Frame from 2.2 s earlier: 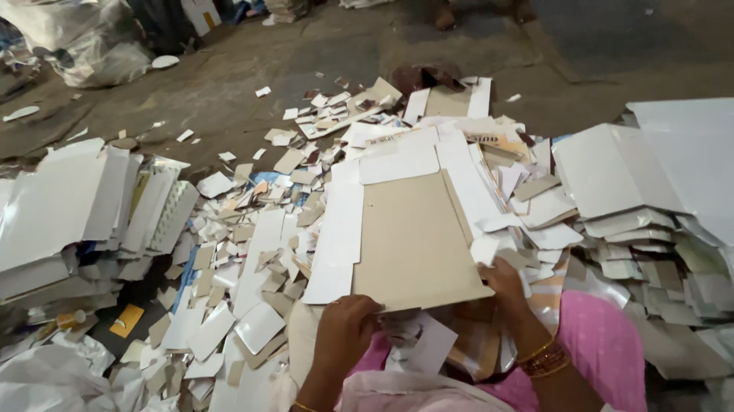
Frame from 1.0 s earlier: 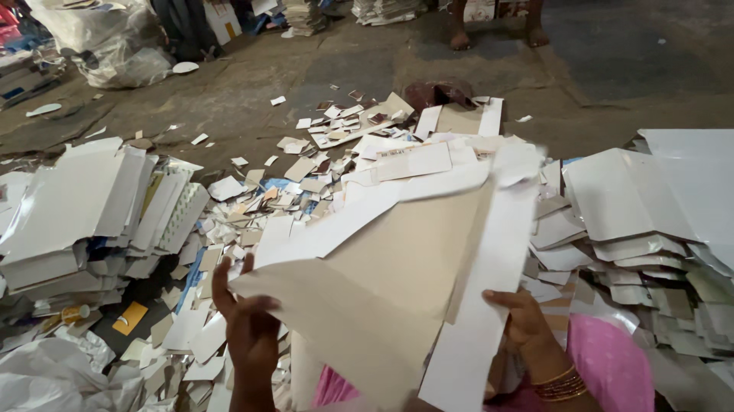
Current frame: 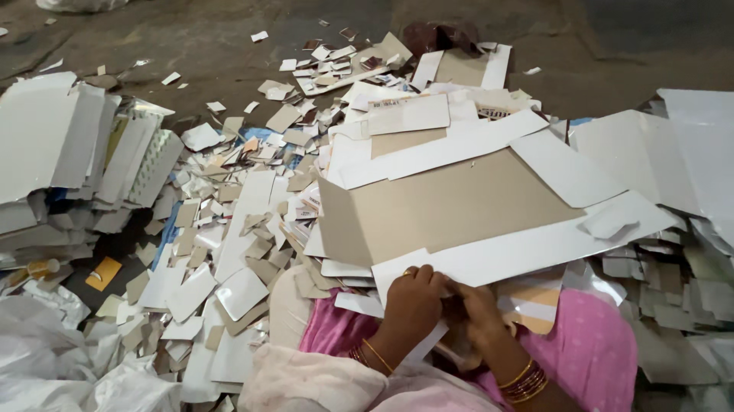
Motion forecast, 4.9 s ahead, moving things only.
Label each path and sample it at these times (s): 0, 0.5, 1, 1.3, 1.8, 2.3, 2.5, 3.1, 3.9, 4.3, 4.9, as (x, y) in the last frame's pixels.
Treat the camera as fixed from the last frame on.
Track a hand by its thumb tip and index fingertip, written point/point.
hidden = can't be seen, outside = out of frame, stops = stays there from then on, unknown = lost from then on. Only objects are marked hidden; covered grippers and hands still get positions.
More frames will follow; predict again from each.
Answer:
flattened white and brown carton: (459, 206) (458, 208) (450, 211) (433, 217) (438, 215) (437, 220) (437, 223) (439, 223) (439, 227) (413, 207) (388, 212)
torn white cardboard flap: hidden hidden hidden hidden hidden hidden hidden (438, 341) (595, 254) (485, 324) (465, 356)
left hand: (434, 295)/(434, 287) (431, 292)/(431, 287) (425, 266)/(402, 247) (414, 268)/(403, 260) (407, 283)/(406, 280) (407, 287)/(415, 284) (409, 291)/(421, 286) (438, 356)/(441, 354) (452, 321)/(456, 288) (356, 240)/(363, 237) (446, 299)/(452, 282)
right hand: (449, 278)/(445, 280) (446, 278)/(442, 277) (438, 284)/(433, 286) (441, 315)/(440, 327) (424, 291)/(416, 267) (431, 292)/(425, 280) (433, 290)/(425, 283) (430, 287)/(411, 277) (583, 244)/(561, 225) (478, 298)/(463, 288) (490, 276)/(504, 255)

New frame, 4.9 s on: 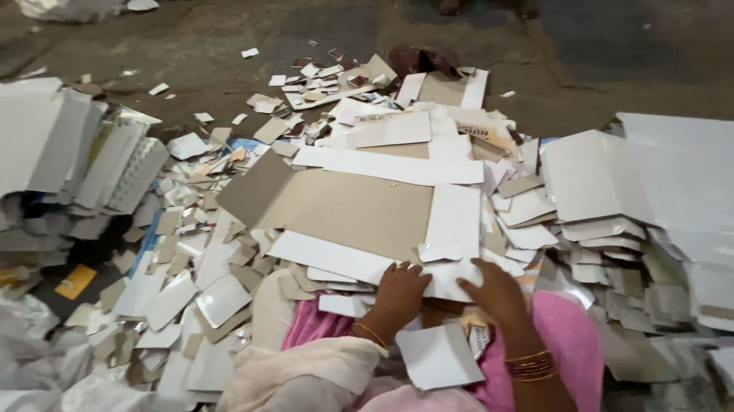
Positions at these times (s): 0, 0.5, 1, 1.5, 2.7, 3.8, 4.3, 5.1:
left hand: (421, 298)/(427, 282) (420, 305)/(426, 276) (413, 279)/(421, 271) (421, 275)/(428, 260) (419, 276)/(425, 259) (417, 279)/(421, 260) (414, 276)/(418, 260) (425, 289)/(413, 252)
right hand: (462, 277)/(476, 258) (453, 271)/(453, 257) (445, 284)/(449, 273) (442, 282)/(442, 275) (438, 286)/(433, 285) (432, 284)/(431, 282) (437, 282)/(441, 273) (421, 295)/(426, 293)

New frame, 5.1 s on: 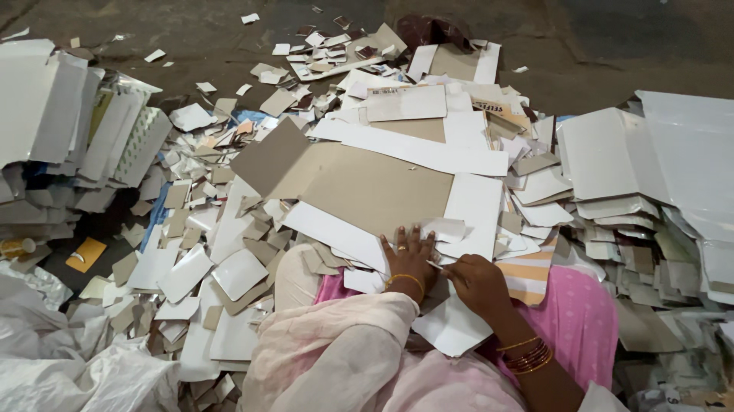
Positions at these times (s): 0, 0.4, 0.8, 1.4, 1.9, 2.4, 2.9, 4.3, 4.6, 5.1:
flattened white and brown carton: (380, 190) (381, 189) (383, 191) (383, 188) (372, 185) (462, 198) (444, 198) (419, 195) (407, 194) (411, 196)
torn white cardboard flap: hidden hidden (430, 287) (541, 319) (463, 309) stops
left hand: (445, 268)/(432, 231) (439, 262)/(432, 229) (435, 255)/(432, 228) (436, 255)/(425, 223) (430, 234)/(429, 228) (359, 264)/(382, 260) (429, 284)/(450, 274) (372, 270)/(360, 250) (364, 269)/(350, 262) (360, 275)/(356, 269)
right hand: (446, 273)/(450, 271) (447, 278)/(449, 273) (449, 291)/(450, 287) (582, 301)/(578, 293) (523, 317)/(515, 303) (526, 264)/(498, 259) (508, 301)/(494, 288) (419, 303)/(412, 308) (376, 281)/(366, 265) (370, 281)/(363, 264)

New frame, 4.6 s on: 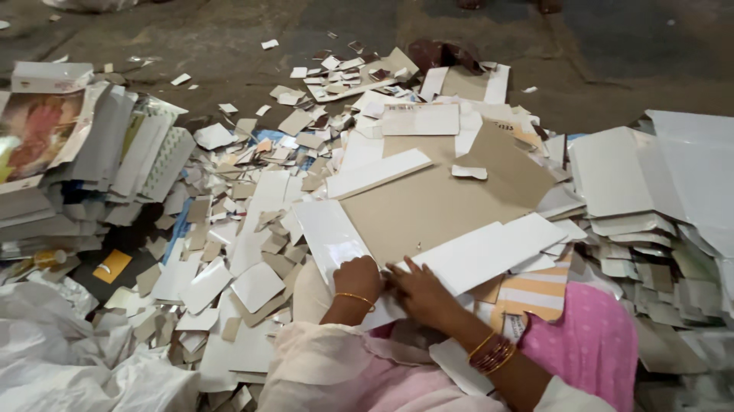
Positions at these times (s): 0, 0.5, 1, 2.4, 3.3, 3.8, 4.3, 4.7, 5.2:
flattened white and brown carton: (424, 206) (428, 207) (423, 209) (426, 210) (425, 206) (392, 220) stops
torn white cardboard flap: hidden hidden (382, 318) (387, 300) (490, 353) stops
left hand: (381, 278)/(368, 272) (378, 284)/(375, 278) (376, 289)/(376, 287) (367, 301)/(368, 301) (312, 242)/(325, 239) (437, 268)/(446, 256) (445, 278)/(445, 273) (443, 274)/(428, 243) (446, 279)/(427, 246)
right hand: (394, 290)/(384, 275) (389, 290)/(381, 273) (391, 295)/(385, 289) (418, 277)/(400, 266) (604, 252)/(556, 258) (497, 298)/(503, 271) (475, 278)/(484, 283) (480, 276)/(488, 285) (476, 282)/(488, 287)

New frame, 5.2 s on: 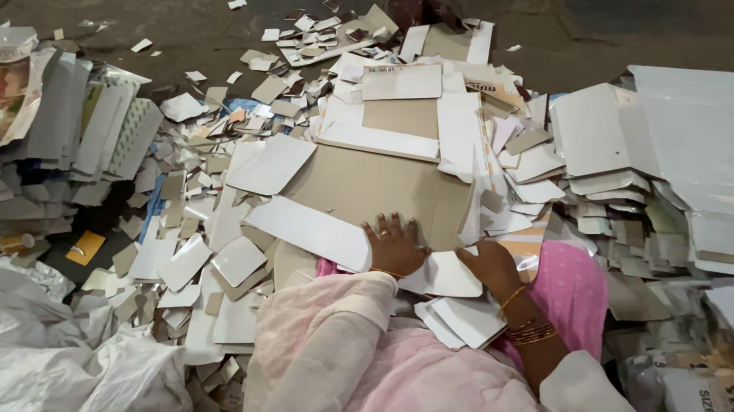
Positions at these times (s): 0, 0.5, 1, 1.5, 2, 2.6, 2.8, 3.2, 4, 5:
left hand: (428, 250)/(410, 218) (428, 246)/(411, 218) (420, 243)/(410, 218) (420, 240)/(406, 218) (416, 251)/(420, 250) (423, 280)/(415, 250) (421, 270)/(415, 246) (416, 273)/(414, 249) (409, 266)/(411, 250) (425, 266)/(431, 264)
right hand: (457, 251)/(470, 255) (445, 259)/(456, 262) (441, 265)/(449, 265) (440, 265)/(446, 265) (465, 254)/(475, 257) (439, 257)/(449, 263) (440, 262)/(448, 269) (437, 268)/(447, 273) (468, 266)/(482, 258) (450, 269)/(446, 265)

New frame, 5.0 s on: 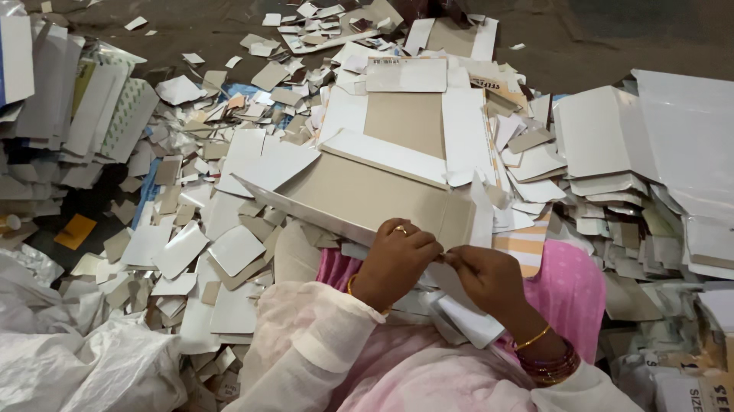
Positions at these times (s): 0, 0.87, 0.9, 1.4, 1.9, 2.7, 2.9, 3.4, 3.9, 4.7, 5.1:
flattened white and brown carton: (373, 195) (371, 196) (371, 195) (364, 199) (367, 203) (450, 79) outside (410, 191) (397, 237) (399, 231) (391, 223)
torn white cardboard flap: (452, 280) (495, 246) (515, 235) (547, 325) stops
left hand: (429, 256)/(435, 255) (428, 292)/(439, 284) (423, 292)/(433, 285) (393, 298)/(412, 257) (388, 292)/(396, 239) (387, 271)/(412, 235) (427, 315)/(438, 276) (291, 229)/(338, 224) (297, 224)/(289, 225) (313, 239)/(308, 217) (304, 235)/(294, 214)
right hand: (453, 260)/(449, 256) (532, 206)/(534, 207) (555, 205)/(555, 206) (534, 269)/(532, 261) (442, 267)/(475, 228) (659, 159)/(644, 123) (704, 165)/outside (442, 287)/(424, 275) (442, 357)/(420, 339) (507, 250)/(528, 245) (509, 237)/(555, 205)

